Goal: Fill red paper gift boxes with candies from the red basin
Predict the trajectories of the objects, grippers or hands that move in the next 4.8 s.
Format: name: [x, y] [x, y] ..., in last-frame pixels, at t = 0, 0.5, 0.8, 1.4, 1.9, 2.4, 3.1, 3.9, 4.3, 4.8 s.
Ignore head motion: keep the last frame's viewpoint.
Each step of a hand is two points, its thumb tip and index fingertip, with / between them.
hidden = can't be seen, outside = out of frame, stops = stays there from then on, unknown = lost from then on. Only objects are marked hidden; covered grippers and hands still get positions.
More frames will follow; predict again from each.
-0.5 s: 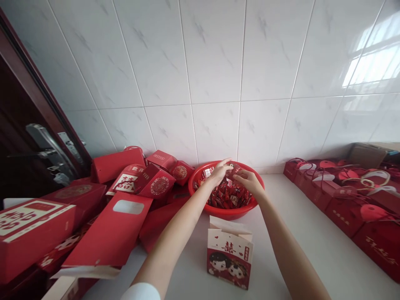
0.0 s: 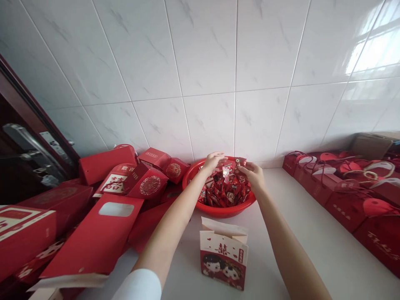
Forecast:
left hand: [225, 160]/[227, 157] [219, 180]/[218, 176] [222, 173]/[219, 179] [228, 176]/[227, 172] [233, 165]/[231, 162] [237, 168]/[234, 167] [231, 160]/[229, 168] [217, 170]/[214, 170] [217, 186]/[218, 182] [221, 201]/[221, 192]
right hand: [236, 166]/[239, 164] [241, 168]/[246, 167] [242, 167]/[249, 169] [242, 157]/[248, 167] [236, 168]/[241, 163] [236, 167]/[238, 167] [232, 172]/[236, 170] [234, 168]/[234, 168] [237, 165]/[236, 165] [237, 165]/[235, 165]

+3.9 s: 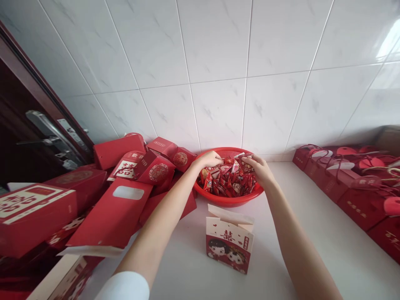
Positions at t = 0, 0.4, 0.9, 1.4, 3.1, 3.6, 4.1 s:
left hand: [224, 160]/[221, 160] [223, 176]/[224, 172] [227, 190]/[227, 182] [230, 167]/[232, 160] [225, 175]/[229, 172] [232, 179]/[227, 178] [231, 156]/[232, 157]

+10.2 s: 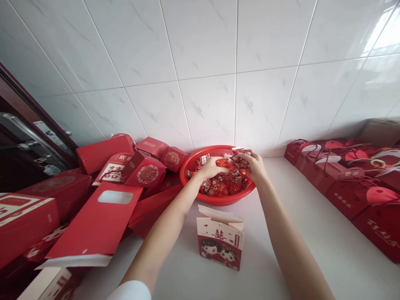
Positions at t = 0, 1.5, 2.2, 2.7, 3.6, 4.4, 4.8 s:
handful of red wrapped candies: [242, 156] [241, 152] [250, 178] [247, 178] [234, 190] [226, 205] [234, 199]
left hand: [231, 172]/[230, 166] [226, 158]/[231, 154] [214, 208]/[214, 202] [216, 216]/[223, 214] [217, 227]/[222, 204] [216, 234]/[220, 214] [217, 231]/[222, 200]
right hand: [236, 153]/[239, 153] [234, 150]/[237, 150] [236, 177]/[243, 168] [233, 178]/[241, 170] [219, 203]/[222, 197] [226, 212]/[225, 218] [222, 206]/[225, 205]

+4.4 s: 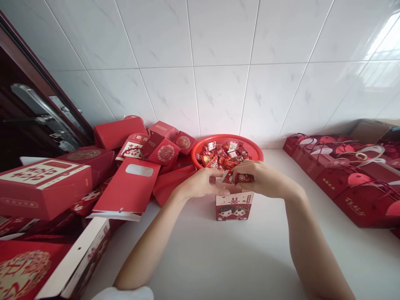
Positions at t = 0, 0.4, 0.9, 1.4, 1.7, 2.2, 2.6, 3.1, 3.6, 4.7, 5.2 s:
gift box with cartoon couple: [234, 202] [234, 201] [233, 201] [234, 202] [233, 202] [233, 199] [236, 197] [239, 200] [240, 203] outside [387, 235]
handful of red wrapped candies: [239, 177] [248, 170] [243, 170] [236, 182] hidden hidden hidden hidden hidden hidden hidden
left hand: [232, 196]/[233, 184] [231, 195]/[233, 176] [231, 195]/[233, 177] [231, 199]/[235, 178] [231, 200]/[234, 178] [230, 189]/[233, 176] [229, 184]/[236, 164] [231, 180]/[238, 174] [233, 184]/[241, 182] [232, 179]/[234, 180] [223, 175]/[227, 176]
right hand: [239, 182]/[238, 186] [239, 175]/[240, 175] [239, 167]/[233, 169] [233, 183]/[229, 184] [231, 186]/[227, 190] [242, 166]/[237, 164] [252, 189]/[249, 168] [252, 186]/[249, 187] [256, 182]/[250, 190] outside unknown

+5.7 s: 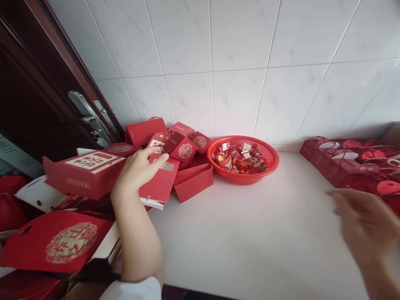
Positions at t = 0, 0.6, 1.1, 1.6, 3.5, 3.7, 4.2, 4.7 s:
red gift box with oval window: [159, 181] [156, 180] [179, 159] [255, 194] [251, 187] [254, 186] stops
left hand: [166, 154]/[163, 150] [161, 156]/[159, 155] [170, 163]/[168, 142] [246, 188]/[252, 160] [245, 172]/[245, 173] [247, 172]/[247, 172] [241, 161]/[240, 162] [238, 153]/[241, 154]
right hand: [335, 192]/[335, 193] [157, 194]/[165, 206] [213, 163]/[228, 173] [250, 170]/[257, 178] unknown

